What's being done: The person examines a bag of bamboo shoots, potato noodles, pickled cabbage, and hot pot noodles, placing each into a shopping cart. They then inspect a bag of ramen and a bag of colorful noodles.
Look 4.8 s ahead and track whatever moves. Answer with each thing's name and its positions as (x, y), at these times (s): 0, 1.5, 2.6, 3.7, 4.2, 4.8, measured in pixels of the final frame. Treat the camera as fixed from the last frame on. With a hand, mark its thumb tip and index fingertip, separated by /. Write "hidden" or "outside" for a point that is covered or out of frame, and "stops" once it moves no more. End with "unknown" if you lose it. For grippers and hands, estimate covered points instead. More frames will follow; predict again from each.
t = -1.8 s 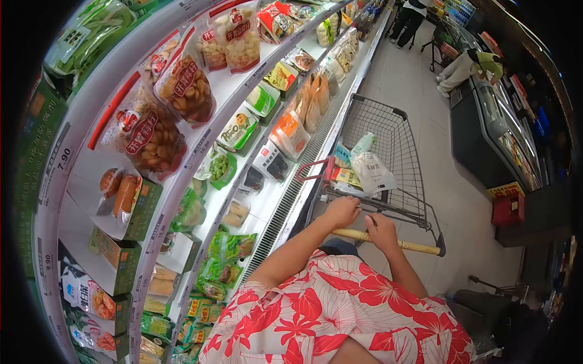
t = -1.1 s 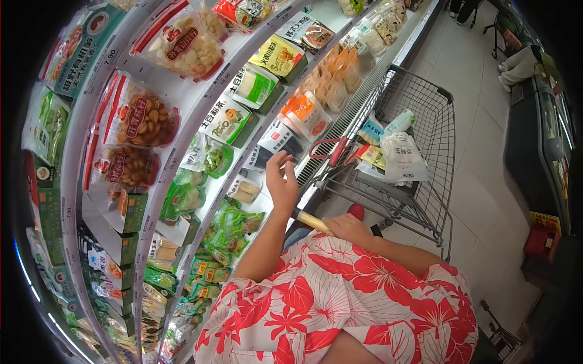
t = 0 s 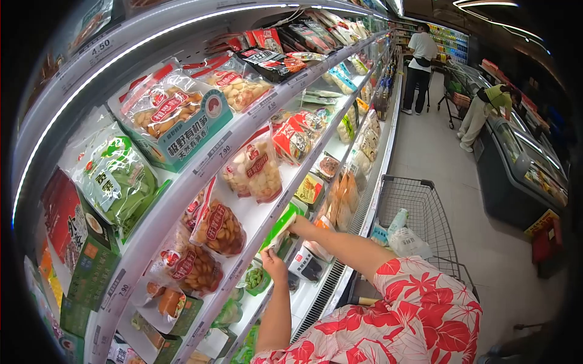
green and white potato noodle bag: (280, 228) (392, 229) (412, 228) hidden hidden hidden
left hand: (270, 250)/(273, 248) (420, 241)/(408, 233) (422, 233)/(422, 229) (406, 263)/(404, 262) (396, 262)/(393, 263) (270, 298)/(267, 296)
right hand: (286, 230)/(284, 225) (426, 263)/(427, 251) (448, 236)/(443, 235) (412, 272)/(412, 271) (389, 265)/(384, 262) (320, 271)/(314, 267)

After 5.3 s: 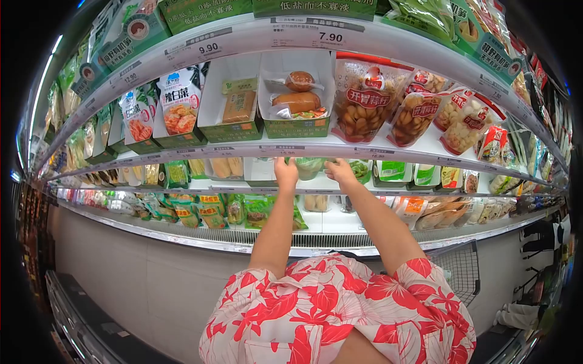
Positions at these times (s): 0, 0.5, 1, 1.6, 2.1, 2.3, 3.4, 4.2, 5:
bright green pickle pouch: (309, 167) (340, 194) (428, 291) (451, 297) (443, 294) (441, 294) (441, 294) (438, 291) (437, 290)
left hand: (291, 159)/(285, 155) (324, 188)/(324, 186) (449, 271)/(450, 275) (440, 308)/(444, 301) (434, 308)/(438, 297) (432, 309)/(437, 299) (434, 304)/(437, 296) (436, 299)/(437, 295) (435, 296)/(436, 293)
right hand: (325, 162)/(327, 159) (354, 200)/(353, 196) (433, 304)/(416, 287) (449, 319)/(449, 311) (443, 317)/(441, 309) (442, 318)/(441, 310) (443, 318)/(443, 310) (440, 315)/(439, 307) (440, 315)/(436, 309)

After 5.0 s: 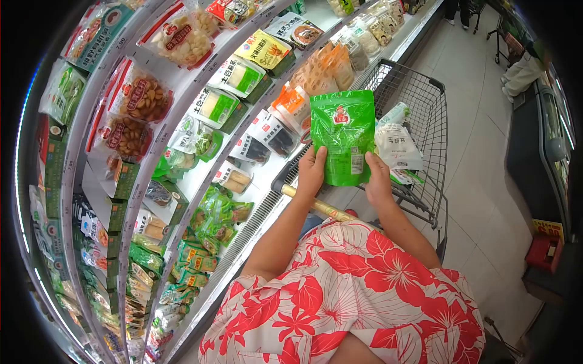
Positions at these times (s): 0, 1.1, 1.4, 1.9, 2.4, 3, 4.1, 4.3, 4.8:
metal wire shopping cart: (396, 141) (396, 141) (396, 141) (396, 141) (396, 141) (380, 131) (370, 109) (368, 101) (381, 76)
bright green pickle pouch: (343, 136) (376, 126) (380, 138) (371, 167) (363, 159) stops
left hand: (323, 147)/(330, 143) (357, 130)/(356, 122) (362, 133)/(362, 131) (356, 144)/(356, 145) (353, 142)/(350, 143) (336, 144)/(333, 144) (342, 107)/(343, 107) (352, 100)/(352, 101) (362, 86)/(361, 89)
right hand: (369, 154)/(358, 154) (394, 129)/(390, 129) (395, 142)/(394, 139) (384, 171)/(387, 174) (377, 166)/(379, 168) (342, 193)/(340, 185) (325, 146)/(333, 138) (330, 136)/(338, 129) (344, 116)/(345, 107)

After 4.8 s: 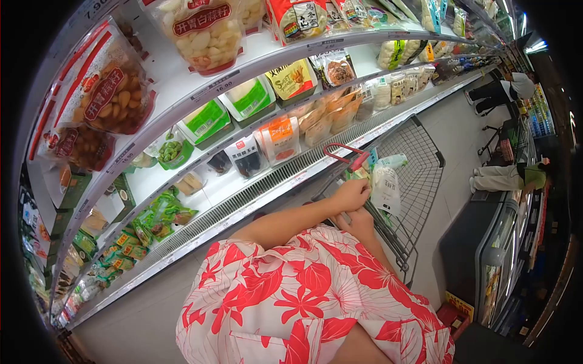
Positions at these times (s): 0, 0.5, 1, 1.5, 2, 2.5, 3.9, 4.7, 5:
metal wire shopping cart: (392, 191) (397, 177) (415, 172) stops
yellow and red hot pot noodle bag: (291, 78) (291, 78) (291, 78) (291, 78) (295, 81) (295, 79) (413, 143) (449, 175) (444, 171)
left hand: (369, 190)/(366, 189) (341, 116)/(344, 118) (275, 85)/(268, 84) (283, 105)/(281, 103) (272, 73)/(267, 75) (277, 70)/(272, 65) (404, 135)/(422, 142) (438, 175)/(438, 166) (431, 176)/(432, 163)
right hand: (338, 215)/(343, 205) (357, 183)/(355, 180) (322, 99)/(319, 99) (357, 127)/(354, 127) (303, 64)/(302, 66) (299, 59)/(300, 50) (426, 165)/(436, 154) (445, 196)/(444, 189) (443, 193)/(443, 186)

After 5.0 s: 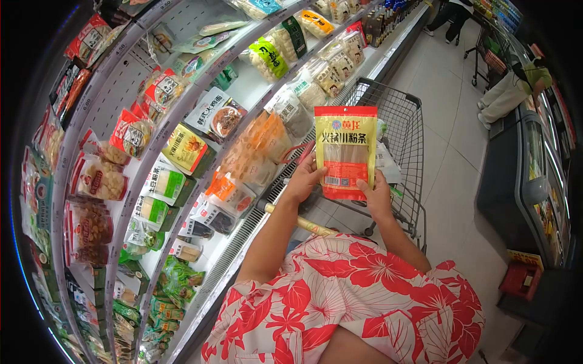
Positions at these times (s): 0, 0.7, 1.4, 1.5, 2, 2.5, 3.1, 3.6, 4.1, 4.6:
yellow and red hot pot noodle bag: (345, 152) (345, 150) (342, 150) (343, 150) (346, 149) (356, 146) (355, 171) (346, 180) (327, 170) (357, 159)
left hand: (327, 170)/(327, 152) (326, 164)/(328, 151) (326, 162)/(326, 157) (326, 162)/(327, 157) (325, 161)/(329, 150) (345, 154)/(346, 153) (339, 167)/(338, 167) (343, 174)/(342, 183) (348, 181)/(346, 180) (342, 183)/(337, 182)
right hand: (359, 179)/(363, 168) (361, 177)/(365, 164) (362, 178)/(366, 164) (362, 178)/(366, 163) (365, 174)/(369, 160) (374, 158)/(378, 148) (363, 158)/(361, 164) (340, 178)/(338, 182) (344, 184)/(344, 183) (354, 183)/(351, 179)

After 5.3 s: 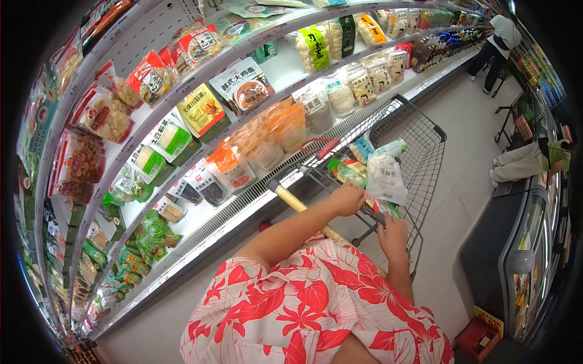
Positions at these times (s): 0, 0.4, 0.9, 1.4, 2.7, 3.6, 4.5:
metal wire shopping cart: (378, 173) (385, 165) (399, 155) (410, 144) (445, 140) (457, 144) (476, 146)
left hand: (364, 200)/(359, 199) (375, 192)/(370, 193) (390, 179)/(384, 180) (410, 162)/(404, 164) (456, 143)/(451, 148) (479, 165)/(475, 169) (506, 176)/(503, 181)
right hand: (380, 226)/(386, 213) (394, 218)/(400, 208) (408, 206)/(416, 196) (426, 187)/(432, 180) (491, 200)/(494, 196) (515, 201)/(514, 192) (528, 172)/(526, 167)

